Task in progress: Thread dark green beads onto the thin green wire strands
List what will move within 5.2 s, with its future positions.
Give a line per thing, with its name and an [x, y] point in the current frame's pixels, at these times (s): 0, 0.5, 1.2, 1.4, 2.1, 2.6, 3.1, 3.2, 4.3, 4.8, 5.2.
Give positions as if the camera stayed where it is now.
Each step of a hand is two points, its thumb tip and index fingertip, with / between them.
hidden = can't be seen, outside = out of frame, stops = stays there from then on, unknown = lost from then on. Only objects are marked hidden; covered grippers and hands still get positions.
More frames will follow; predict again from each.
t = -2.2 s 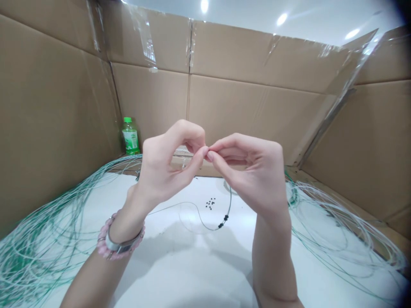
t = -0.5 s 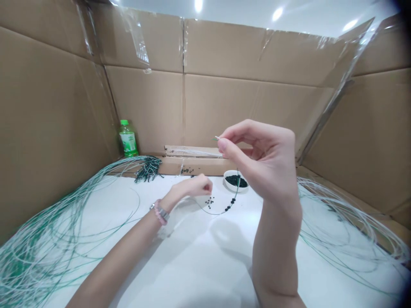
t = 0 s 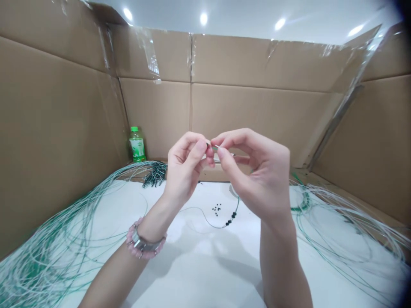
thin green wire strand with beads: [232, 218] [232, 222] [234, 217] [228, 223] [234, 218] [238, 218] [229, 230] [233, 223] [237, 215] [244, 213] [232, 219]
dark green bead: [208, 145] [213, 150] [217, 150] [214, 148] [219, 150] [221, 153] hidden hidden hidden hidden hidden
dark green bead: hidden hidden hidden hidden hidden hidden hidden hidden hidden [213, 158] [208, 147]
left hand: [209, 140]/[208, 147] [215, 144]/[210, 153] [215, 149]/[216, 151] [212, 146]/[212, 150] [217, 149]/[218, 154] [220, 155]/[221, 157] [217, 158]/[219, 162] [215, 156]/[217, 162] [208, 210]/[211, 210] [214, 163]/[213, 164] [215, 149]/[208, 154]
right hand: [222, 151]/[221, 156] [223, 156]/[218, 158] [223, 156]/[218, 157] [222, 157]/[219, 159] [224, 158]/[221, 160] [227, 158]/[221, 164] [222, 159]/[218, 164] [224, 158]/[220, 162] [234, 150]/[233, 157] [235, 147]/[236, 154] [220, 152]/[218, 156]

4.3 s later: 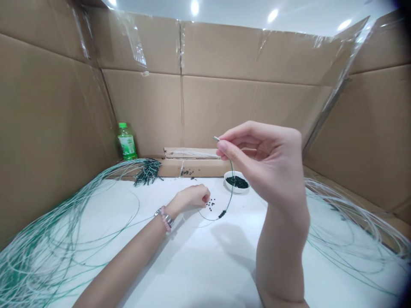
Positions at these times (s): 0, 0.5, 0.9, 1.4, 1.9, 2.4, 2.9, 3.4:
thin green wire strand with beads: [225, 211] [233, 209] [220, 216] [220, 214] [221, 210] [211, 221] [218, 214] [221, 213]
dark green bead: hidden [204, 153] [195, 141] [197, 142] [200, 141] [199, 140] [203, 144] [204, 146]
left hand: [202, 206]/[205, 206] [206, 158]/[205, 160] [202, 143]/[196, 149] [204, 144]/[198, 147] [203, 144]/[203, 142] [200, 142]/[203, 141] [203, 144]/[207, 144] [201, 148]/[207, 149]
right hand: [222, 144]/[221, 151] [224, 141]/[224, 148] [208, 146]/[205, 150] [207, 146]/[205, 149] [208, 145]/[204, 149] [207, 147]/[203, 151] [212, 149]/[206, 154] [213, 148]/[203, 154]

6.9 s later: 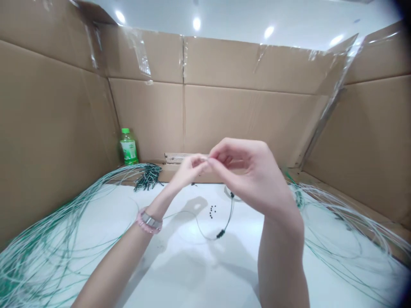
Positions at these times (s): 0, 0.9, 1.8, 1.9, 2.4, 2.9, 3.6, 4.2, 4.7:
thin green wire strand with beads: [223, 230] [208, 221] [208, 222] [209, 221] [213, 221] [206, 224] [211, 219] [223, 221] [217, 222]
dark green bead: hidden [197, 139] [200, 142] [202, 142] [200, 146] [196, 140] [199, 143] [204, 151] [202, 151]
left hand: [210, 160]/[208, 162] [203, 141]/[199, 140] [204, 145]/[204, 141] [204, 144]/[205, 141] [203, 147]/[202, 147] [195, 141]/[198, 144] [199, 143]/[201, 145] [203, 155]/[205, 155] [201, 153]/[207, 155]
right hand: [212, 162]/[209, 170] [206, 149]/[203, 152] [206, 151]/[203, 154] [208, 148]/[205, 153] [205, 150]/[203, 158] [206, 145]/[206, 154] [207, 150]/[205, 156] [216, 154]/[211, 165] [211, 154]/[204, 164]

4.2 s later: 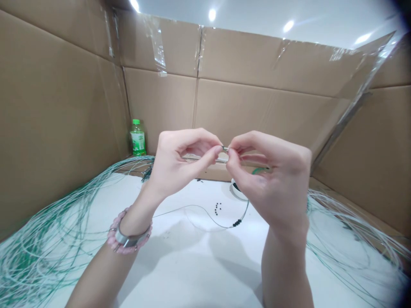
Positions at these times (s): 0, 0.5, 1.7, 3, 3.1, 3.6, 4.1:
thin green wire strand with beads: [241, 220] [235, 220] [244, 211] [236, 220] [235, 220] [248, 234] [249, 236]
dark green bead: hidden hidden hidden [223, 145] [224, 146] [233, 165] [234, 166]
left hand: [221, 151]/[225, 152] [220, 149]/[227, 152] [212, 210]/[216, 211] [223, 143]/[224, 148] [226, 144]/[225, 149] [232, 170]/[231, 170] [233, 171]/[231, 170]
right hand: [236, 151]/[230, 162] [231, 151]/[224, 161] [240, 150]/[239, 157] [230, 155]/[231, 154] [231, 154]/[230, 153] [240, 171]/[240, 179] [244, 174]/[243, 182]

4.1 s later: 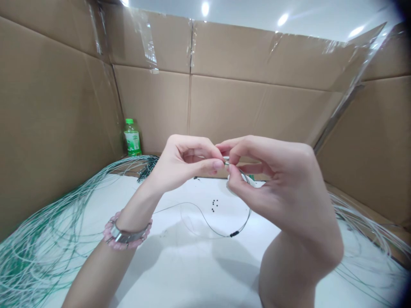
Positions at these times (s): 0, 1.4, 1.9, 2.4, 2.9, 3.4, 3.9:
thin green wire strand with beads: [239, 231] [239, 233] [235, 230] [231, 223] [234, 225] [228, 217] [229, 218]
dark green bead: [225, 163] [229, 162] [227, 156] [225, 150] [227, 151] [218, 140] [221, 140]
left hand: [224, 167]/[222, 166] [229, 162]/[228, 162] [225, 160]/[230, 157] [226, 150]/[226, 148] [228, 149]/[230, 152] [219, 139]/[223, 140] [219, 140]/[223, 140]
right hand: [234, 170]/[233, 177] [235, 166]/[233, 176] [232, 163]/[228, 172] [233, 155]/[230, 161] [237, 156]/[228, 161] [228, 144]/[228, 152] [224, 151]/[229, 153]

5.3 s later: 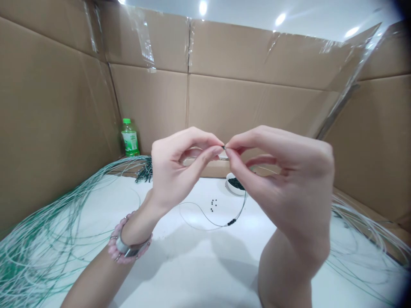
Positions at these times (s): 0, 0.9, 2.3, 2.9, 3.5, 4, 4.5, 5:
thin green wire strand with beads: [236, 219] [230, 214] [240, 212] [229, 217] [230, 216] [228, 219] [228, 227] [208, 219]
dark green bead: hidden hidden [204, 138] [212, 140] [214, 140] [214, 144] [214, 142] [211, 139]
left hand: [227, 151]/[226, 148] [220, 148]/[220, 151] [207, 141]/[205, 141] [214, 142]/[212, 140] [216, 143]/[215, 141] [217, 148]/[214, 139] [217, 143]/[218, 141] [212, 139]/[216, 141]
right hand: [234, 151]/[228, 161] [226, 165]/[222, 164] [237, 136]/[237, 142] [221, 147]/[219, 148] [223, 147]/[218, 147] [224, 146]/[218, 152] [216, 145]/[222, 150] [223, 145]/[222, 149]

